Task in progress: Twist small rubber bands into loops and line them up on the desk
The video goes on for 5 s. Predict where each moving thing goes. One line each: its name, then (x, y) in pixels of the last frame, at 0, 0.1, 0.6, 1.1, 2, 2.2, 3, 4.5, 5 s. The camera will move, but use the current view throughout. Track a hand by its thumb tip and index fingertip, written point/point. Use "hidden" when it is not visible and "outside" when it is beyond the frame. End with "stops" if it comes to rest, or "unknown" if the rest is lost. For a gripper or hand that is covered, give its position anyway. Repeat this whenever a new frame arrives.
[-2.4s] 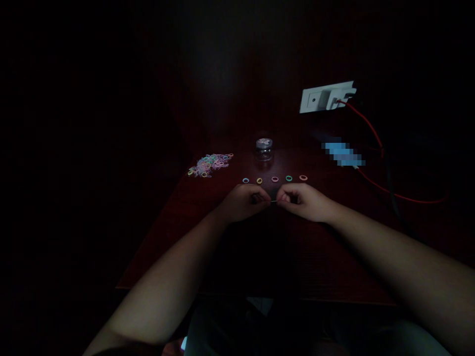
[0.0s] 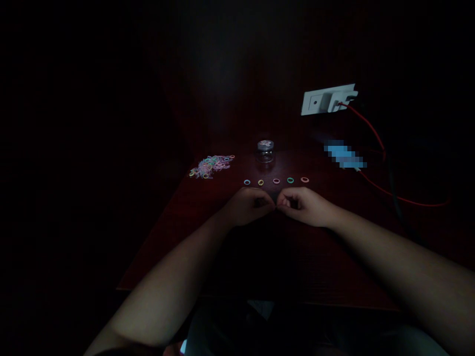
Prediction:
left hand: (273, 207)/(274, 209) (273, 207)/(274, 209) (273, 206)/(273, 207) (273, 206)/(273, 207) (272, 207)/(271, 208) (271, 209)/(270, 211) (270, 208)/(269, 210) (256, 203)/(263, 200) (261, 208)/(266, 204)

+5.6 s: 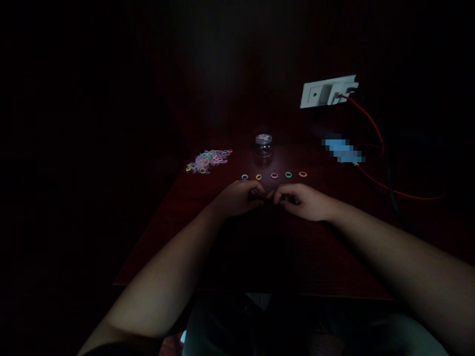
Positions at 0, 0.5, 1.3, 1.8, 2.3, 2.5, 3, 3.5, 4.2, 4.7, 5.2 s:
left hand: (260, 202)/(264, 196) (259, 201)/(267, 197) (246, 201)/(245, 196) (244, 197)/(244, 197) (243, 196)/(247, 195) (245, 193)/(247, 195) (249, 205)/(251, 197) (227, 178)/(213, 171) (231, 179)/(221, 169) (233, 168)/(225, 162) (219, 167)/(219, 166)

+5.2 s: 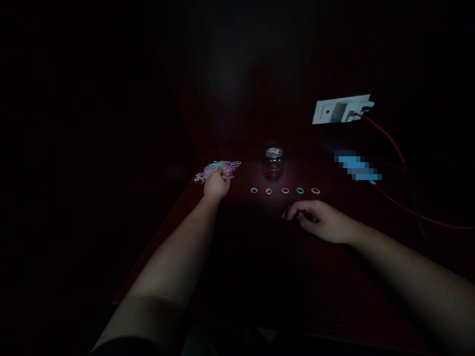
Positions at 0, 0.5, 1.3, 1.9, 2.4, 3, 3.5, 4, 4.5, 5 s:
green rubber band chain: (284, 215) (284, 215) (286, 215) (287, 217) (288, 218) (288, 216) (288, 214) (294, 199) hidden hidden
pink rubber band: hidden hidden hidden (223, 187) (224, 187) (233, 183) (248, 181) (292, 193) (294, 197) (294, 197)
left hand: (228, 179)/(228, 177) (228, 178)/(229, 178) (224, 181)/(222, 180) (222, 190)/(222, 188) (222, 187)/(222, 181) (231, 182)/(230, 184) (245, 180)/(244, 182) (289, 196)/(290, 195) (291, 202)/(291, 195) (288, 200)/(290, 200)
right hand: (297, 223)/(288, 222) (297, 222)/(289, 222) (293, 219)/(288, 220) (290, 219)/(289, 221) (291, 219)/(289, 222) (290, 218)/(289, 221) (291, 216)/(287, 214) (299, 200)/(294, 197) (300, 198)/(297, 197) (301, 198)/(298, 198)

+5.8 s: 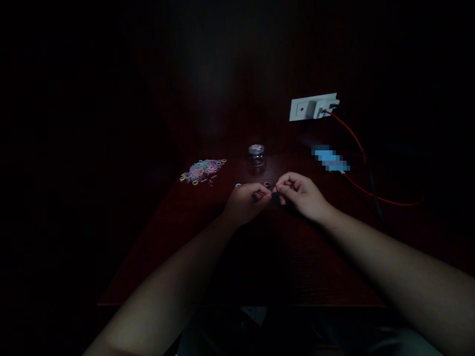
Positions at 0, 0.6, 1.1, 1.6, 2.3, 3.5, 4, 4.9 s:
pink rubber band: (274, 191) (273, 192) (271, 193) (271, 199) (270, 205) stops
left hand: (270, 196)/(271, 197) (271, 197)/(271, 195) (270, 195)/(270, 195) (256, 200)/(259, 199) (252, 205)/(257, 207) (262, 208)/(271, 208) (262, 209)/(273, 206) (237, 215)/(243, 205)
right hand: (276, 186)/(278, 187) (275, 192)/(276, 190) (273, 194)/(271, 193) (276, 201)/(274, 202) (279, 206)/(276, 209) (279, 208)/(278, 210) (281, 207)/(277, 207) (273, 210)/(273, 206)

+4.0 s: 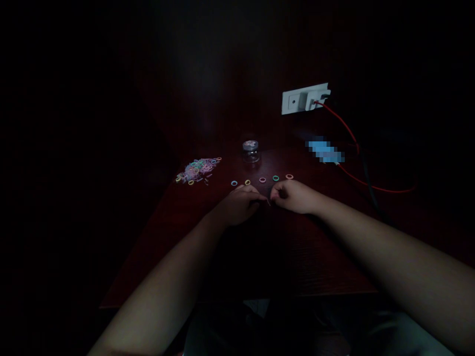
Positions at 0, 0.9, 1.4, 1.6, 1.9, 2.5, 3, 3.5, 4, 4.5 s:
left hand: (258, 205)/(269, 201) (233, 213)/(240, 202) (229, 210)/(238, 201) (231, 213)/(239, 202) (233, 211)/(239, 202) (235, 208)/(242, 204) (239, 212)/(239, 204) (243, 204)/(239, 203) (216, 181)/(205, 180) (218, 183)/(203, 176)

